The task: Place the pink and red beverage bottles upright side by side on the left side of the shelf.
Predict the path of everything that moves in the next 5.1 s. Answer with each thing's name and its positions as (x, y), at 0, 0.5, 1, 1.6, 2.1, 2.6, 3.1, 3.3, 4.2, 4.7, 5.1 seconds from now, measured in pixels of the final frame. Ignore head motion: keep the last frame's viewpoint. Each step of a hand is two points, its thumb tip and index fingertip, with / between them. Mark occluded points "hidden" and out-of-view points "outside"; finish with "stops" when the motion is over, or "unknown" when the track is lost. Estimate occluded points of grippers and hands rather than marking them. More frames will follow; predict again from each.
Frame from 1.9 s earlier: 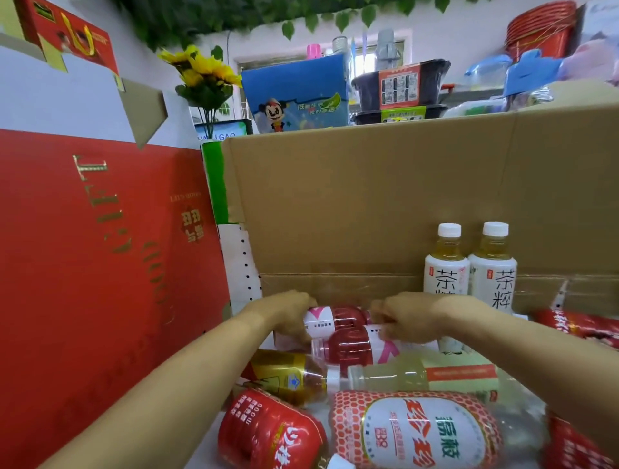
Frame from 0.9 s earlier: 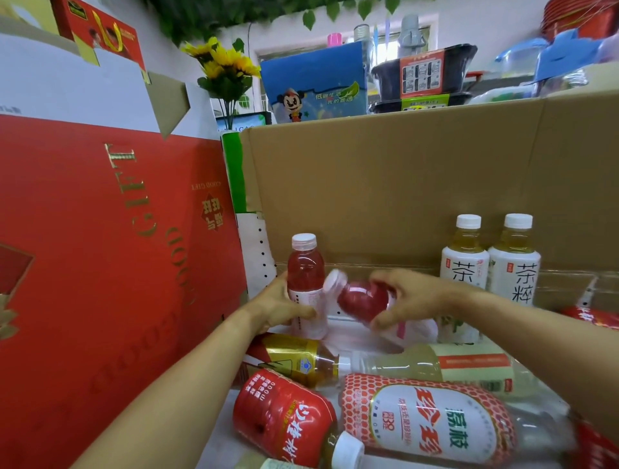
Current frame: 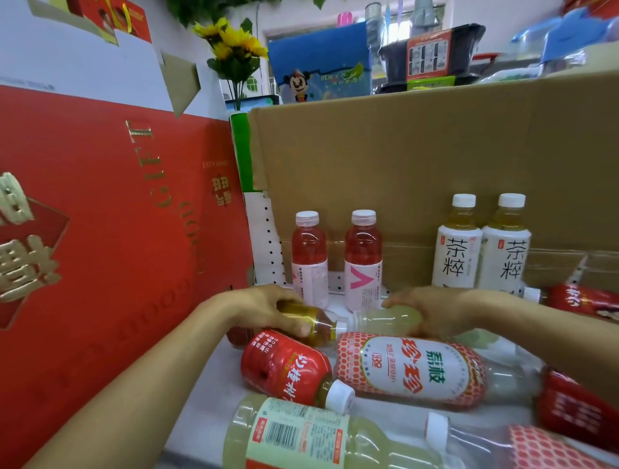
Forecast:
gold energy drink bottle: (295, 324) (297, 322) (314, 282) (312, 274) stops
pale yellow lemon drink bottle: (411, 324) (409, 276) (402, 276) (435, 296) stops
small red juice bottle: (290, 369) (290, 369) (290, 369) (291, 371) (303, 363) (315, 363) (322, 334) (318, 348) (319, 415) stops
pink lychee soda bottle: (418, 369) (418, 369) (418, 369) (421, 356) (422, 345) (401, 302) (388, 300) (391, 294) stops
pale yellow lemon drink bottle: (324, 440) (324, 440) (324, 440) (324, 440) (324, 440) (324, 440) (324, 440) (324, 440) (330, 381) (271, 353) (268, 360)
pink lychee soda bottle: (546, 451) (546, 451) (546, 451) (546, 451) (546, 451) (546, 451) (546, 451) (546, 451) (618, 464) (381, 349) (365, 362)
left hand: (312, 332)/(309, 307) (303, 344)/(313, 311) (326, 285)/(315, 253) (263, 374)/(292, 336) (288, 395)/(311, 327) (318, 395)/(322, 328) (337, 357)/(321, 299) (337, 369)/(320, 314) outside/(334, 362) (311, 365)/(260, 318) (301, 382)/(222, 328)
right hand: (399, 340)/(377, 305) (383, 276)/(391, 239) (388, 282)/(397, 253) (450, 389)/(428, 330) (474, 362)/(464, 326) (385, 233)/(395, 235) (399, 259)/(395, 247) (418, 306)/(415, 280) outside/(487, 394) (342, 329)/(381, 275) (404, 411)/(419, 311)

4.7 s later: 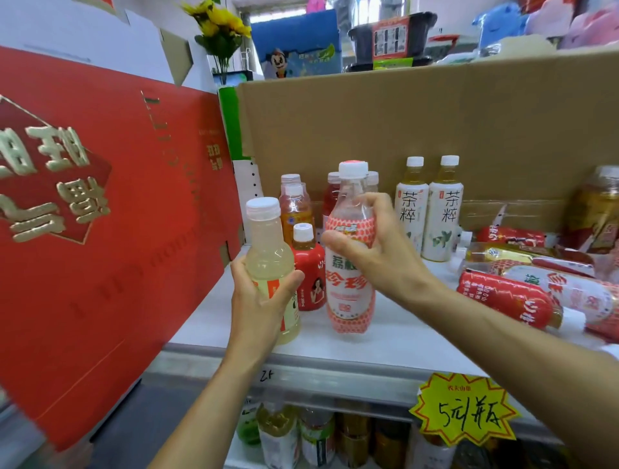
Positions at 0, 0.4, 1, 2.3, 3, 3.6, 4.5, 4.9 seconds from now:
pale yellow lemon drink bottle: (271, 273) (271, 270) (280, 283) stops
pink lychee soda bottle: (350, 259) (335, 268) stops
small red juice bottle: (513, 301) (513, 301) (513, 309) (401, 273) (417, 270) stops
pink lychee soda bottle: (561, 293) (561, 293) outside (482, 234) (473, 226) stops
gold energy drink bottle: (527, 259) (527, 259) (527, 259) hidden (535, 260) (494, 242) (481, 242) (478, 242)
small red juice bottle: (508, 238) (508, 238) (508, 238) (508, 238) (508, 238) (516, 244) (499, 252) (497, 239)
left hand: (302, 272)/(262, 245) (297, 272)/(238, 245) (533, 339)/(528, 268) (423, 272)/(378, 238) (550, 246)/(529, 261) (538, 226)/(487, 203) (531, 227)/(479, 205) (530, 229)/(475, 208)
right hand: (324, 236)/(349, 204) (365, 290)/(376, 232) (581, 287)/(554, 271) (442, 265)/(436, 236) (538, 281)/(532, 254) (510, 241)/(522, 234) (497, 243)/(502, 244) (497, 247)/(496, 232)

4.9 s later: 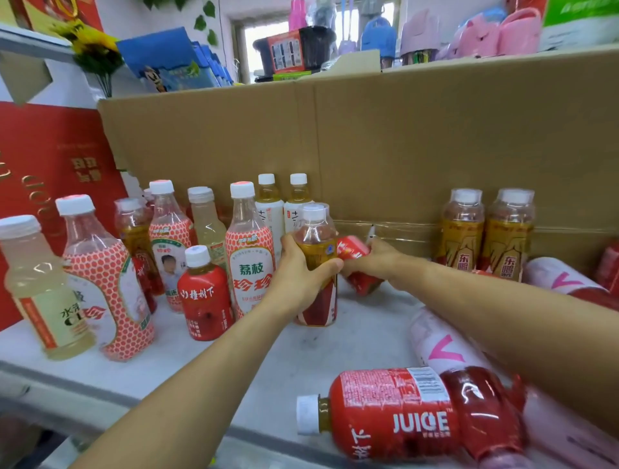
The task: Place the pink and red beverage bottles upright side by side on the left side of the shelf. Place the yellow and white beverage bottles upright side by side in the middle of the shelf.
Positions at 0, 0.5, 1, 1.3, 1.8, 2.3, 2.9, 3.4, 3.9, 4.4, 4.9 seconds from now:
small red juice bottle: (358, 263) (362, 275) stops
small red juice bottle: (389, 413) (389, 413) (389, 407) (354, 391) (269, 336) (252, 326) (238, 324) stops
pink vitamin water bottle: (466, 379) (466, 379) (455, 360) (457, 371) (434, 324) (334, 309) stops
pink lychee soda bottle: (490, 325) (490, 325) (490, 325) (490, 325) (490, 325) (490, 325) (490, 325) (511, 332) (513, 317) (450, 264) (458, 263)
pink lychee soda bottle: (521, 301) (521, 301) (521, 301) (521, 301) (521, 301) (521, 301) (521, 301) (521, 301) (526, 309) (530, 316) (526, 262)
left hand: (340, 257)/(301, 230) (333, 261)/(296, 236) (357, 424)/(343, 376) (315, 349)/(306, 349) (281, 294)/(273, 278) (264, 299)/(258, 257) (319, 367)/(293, 304) (489, 313)/(484, 329) (530, 284)/(483, 299) (483, 267)/(433, 237) (480, 267)/(423, 231)
right hand: (339, 272)/(357, 255) (359, 290)/(373, 253) (442, 389)/(455, 350) (448, 437)/(487, 353) (439, 332)/(482, 306) (305, 246)/(334, 240) (473, 308)/(479, 296) (508, 350)/(549, 345) (526, 343)/(517, 297) (616, 357)/(575, 296) (571, 211)/(562, 187)

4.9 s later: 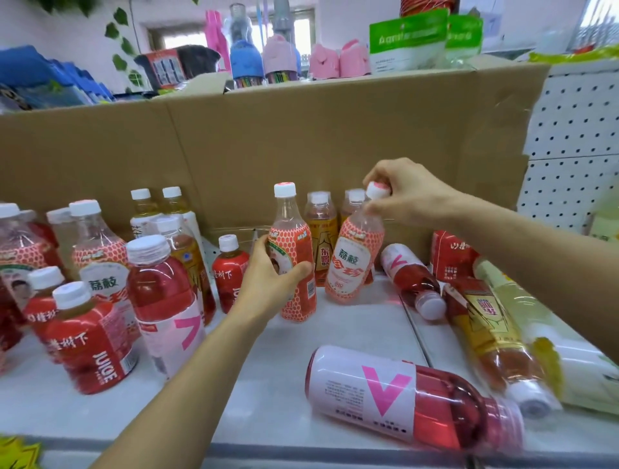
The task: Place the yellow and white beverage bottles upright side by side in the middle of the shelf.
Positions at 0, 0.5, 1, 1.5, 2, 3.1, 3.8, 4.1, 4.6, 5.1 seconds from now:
pink lychee soda bottle: (291, 257) (286, 201) stops
pink vitamin water bottle: (411, 399) (411, 399) (403, 373) (322, 288) (322, 287) (336, 272) stops
pink vitamin water bottle: (411, 278) (411, 278) (410, 279) (403, 270) (417, 253) stops
gold energy drink bottle: (491, 334) (491, 334) (491, 334) (491, 334) (491, 334) (509, 341) (396, 309) (345, 327) (348, 324) (347, 320)
white-label tea bottle: (580, 367) (580, 367) (580, 367) (580, 367) (580, 367) outside outside outside (502, 303) (435, 292)
left hand: (310, 259)/(273, 232) (357, 332)/(327, 260) (408, 427)/(392, 362) (355, 302)/(318, 266) (360, 295)/(311, 251) (546, 395)/(515, 342) (428, 234)/(403, 212) (365, 240)/(356, 222) (383, 294)/(365, 232) (382, 287)/(350, 225)
right hand: (365, 206)/(362, 187) (347, 208)/(357, 168) (428, 300)/(424, 281) (416, 292)/(413, 269) (422, 215)/(435, 205) outside/(568, 327) outside/(579, 341) (590, 364)/(545, 312) (452, 260)/(448, 234) (423, 226)/(413, 183)

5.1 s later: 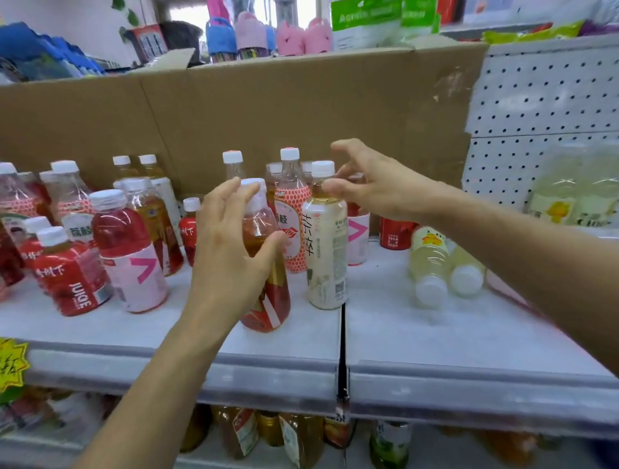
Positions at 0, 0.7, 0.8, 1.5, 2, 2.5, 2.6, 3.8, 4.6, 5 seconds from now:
pale yellow lemon drink bottle: (429, 263) (434, 252) (431, 246) (428, 222) (438, 177) stops
pale yellow lemon drink bottle: (466, 268) (476, 249) (476, 249) (475, 221) (480, 210) stops
pink vitamin water bottle: (508, 288) (508, 288) (508, 288) (508, 288) outside (580, 273) (566, 254) (472, 247) (470, 257) (470, 257)
gold energy drink bottle: outside outside outside outside outside outside outside (566, 259) (547, 257) (547, 257)
pink lychee soda bottle: (612, 261) (612, 261) (612, 261) (612, 261) (612, 261) (612, 261) (612, 261) (612, 261) (611, 245) (578, 223)
white-label tea bottle: (594, 236) (594, 236) (594, 236) (594, 236) (594, 236) (594, 236) (594, 236) hidden hidden outside
left hand: (281, 232)/(258, 182) (442, 290)/(429, 258) (430, 261)/(423, 237) (445, 176)/(434, 154) (552, 309)/(584, 246) (562, 310)/(556, 248) (561, 294)/(535, 238) (496, 275)/(444, 235) outside/(582, 234) outside/(566, 193)
right hand: (321, 185)/(327, 151) (460, 287)/(446, 263) (468, 283)/(446, 263) (480, 177)/(477, 174) (574, 245)/(545, 233) outside outside (584, 236)/(570, 169) outside (589, 254)/(572, 237)

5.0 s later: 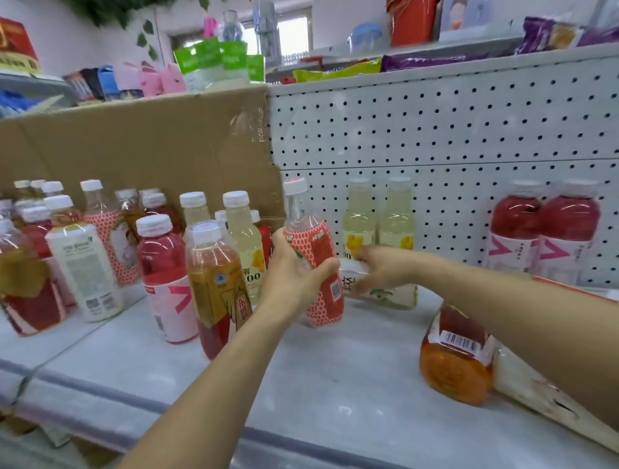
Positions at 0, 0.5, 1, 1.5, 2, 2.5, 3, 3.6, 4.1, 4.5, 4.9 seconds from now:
pink lychee soda bottle: (311, 259) (311, 255) (312, 217) stops
white-label tea bottle: (372, 282) (380, 249) (394, 240) stops
gold energy drink bottle: (460, 348) (460, 348) (460, 348) (461, 349) (388, 323) (308, 315) (311, 307) (317, 308) stops
white-label tea bottle: (556, 398) (556, 398) (556, 398) outside outside (524, 386) (395, 303) stops
white-label tea bottle: (600, 360) (600, 360) (600, 360) (600, 360) (600, 360) (600, 360) (600, 360) outside outside (486, 269) (476, 257)
pale yellow lemon drink bottle: (569, 304) (569, 304) (569, 304) (569, 304) (569, 304) (569, 304) (569, 304) (569, 304) (569, 304) (590, 319) (584, 265)
left hand: (340, 258)/(295, 229) (340, 259)/(297, 222) (410, 269)/(349, 216) (504, 326)/(449, 316) (419, 337)/(368, 275) (344, 339)/(285, 273) (344, 334)/(285, 267) outside (615, 351)/(576, 284) (538, 290)/(475, 256) (519, 278)/(466, 245)
right hand: (350, 291)/(355, 272) (360, 265)/(362, 244) (407, 256)/(411, 235) (566, 401)/(558, 361) outside (535, 364)/(537, 291) (378, 246)/(390, 232) outside outside outside (611, 231)/outside

